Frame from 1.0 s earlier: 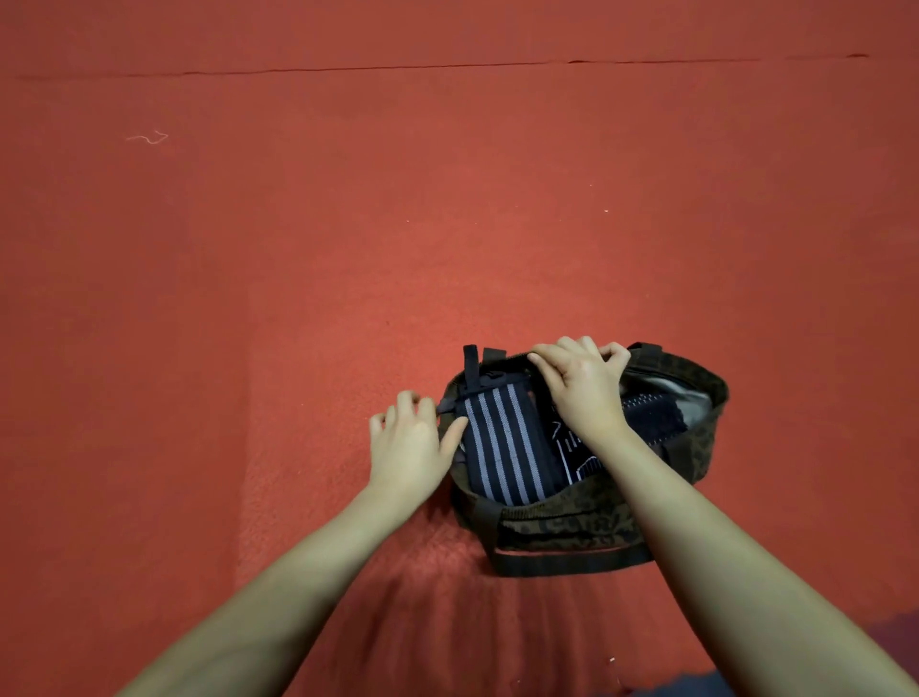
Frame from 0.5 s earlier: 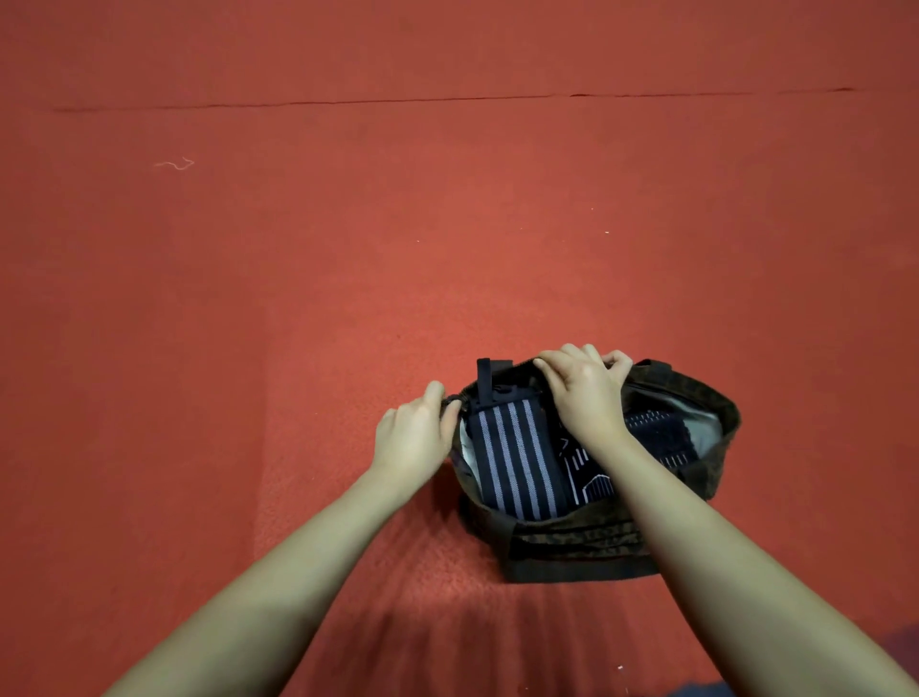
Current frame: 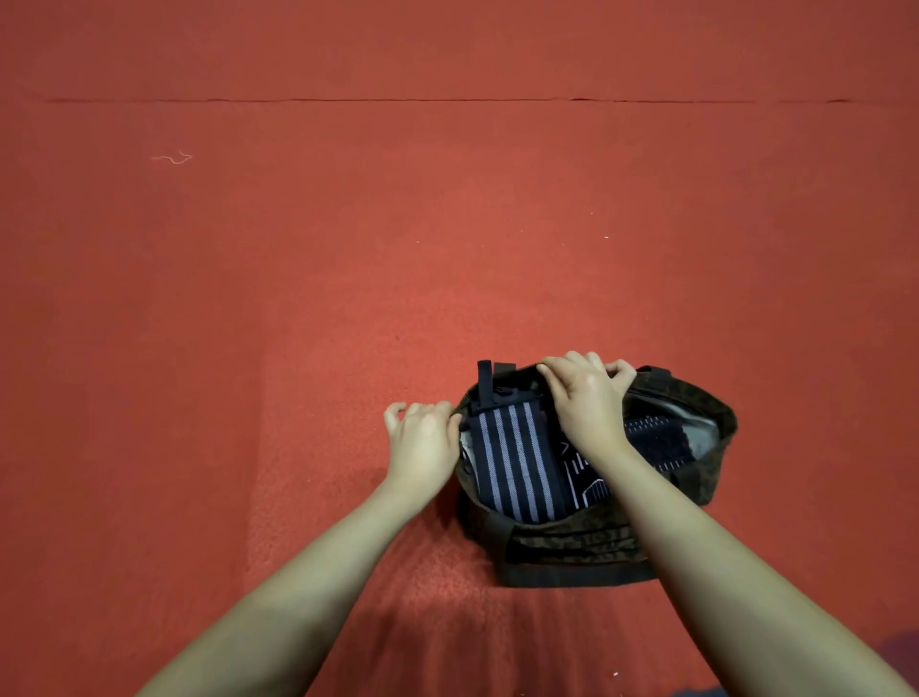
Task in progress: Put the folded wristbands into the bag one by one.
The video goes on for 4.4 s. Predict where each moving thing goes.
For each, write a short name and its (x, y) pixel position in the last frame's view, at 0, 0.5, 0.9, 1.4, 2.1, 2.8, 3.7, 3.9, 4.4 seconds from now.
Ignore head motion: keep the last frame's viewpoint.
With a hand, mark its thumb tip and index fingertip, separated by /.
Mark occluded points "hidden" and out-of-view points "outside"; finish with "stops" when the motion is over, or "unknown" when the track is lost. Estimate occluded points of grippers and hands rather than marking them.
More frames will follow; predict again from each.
leopard-print tote bag: (589, 476) (587, 468) (576, 464) (580, 459) (529, 434) (529, 426) (522, 418) (520, 413) (530, 425)
left hand: (450, 410)/(448, 430) (478, 388)/(470, 369) (545, 367)/(534, 361) (566, 361)/(541, 371) (517, 371)/(504, 374) (537, 347)/(525, 344) (514, 377)/(505, 374) (514, 365)/(504, 360) (549, 364)/(528, 369)
right hand: (545, 366)/(541, 371) (561, 377)/(558, 378) (595, 379)/(590, 377) (610, 439)/(614, 451) (581, 418)/(590, 425) (527, 401)/(599, 412) (522, 445)/(531, 442) (543, 451)/(551, 430) (585, 438)/(581, 429)

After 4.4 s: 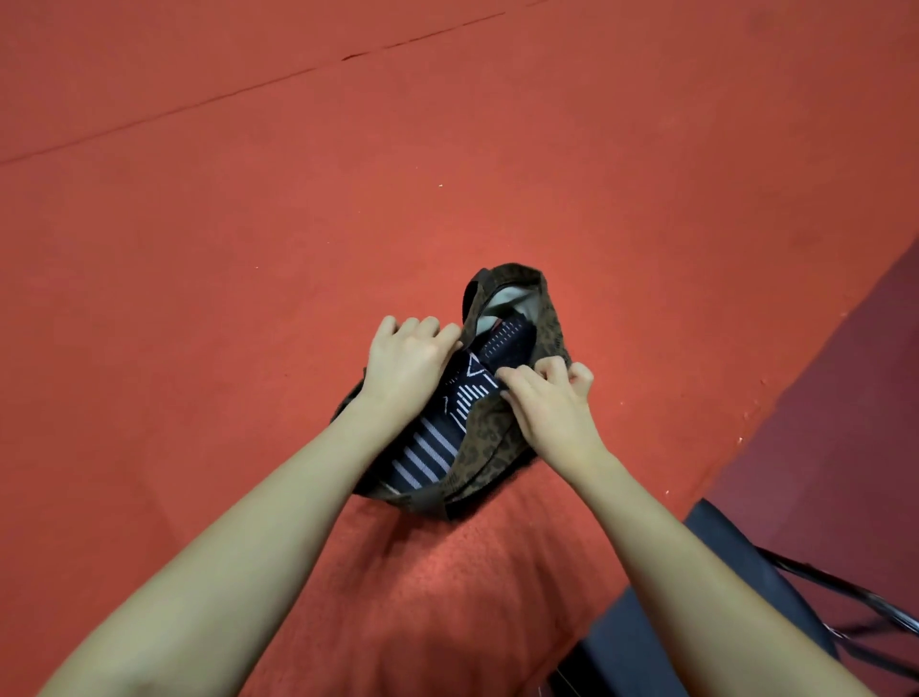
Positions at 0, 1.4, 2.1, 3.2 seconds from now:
leopard-print tote bag: (462, 397) outside outside outside
left hand: (452, 333)/(435, 346) outside/(896, 551) outside outside
right hand: (515, 382)/(507, 376) outside outside outside

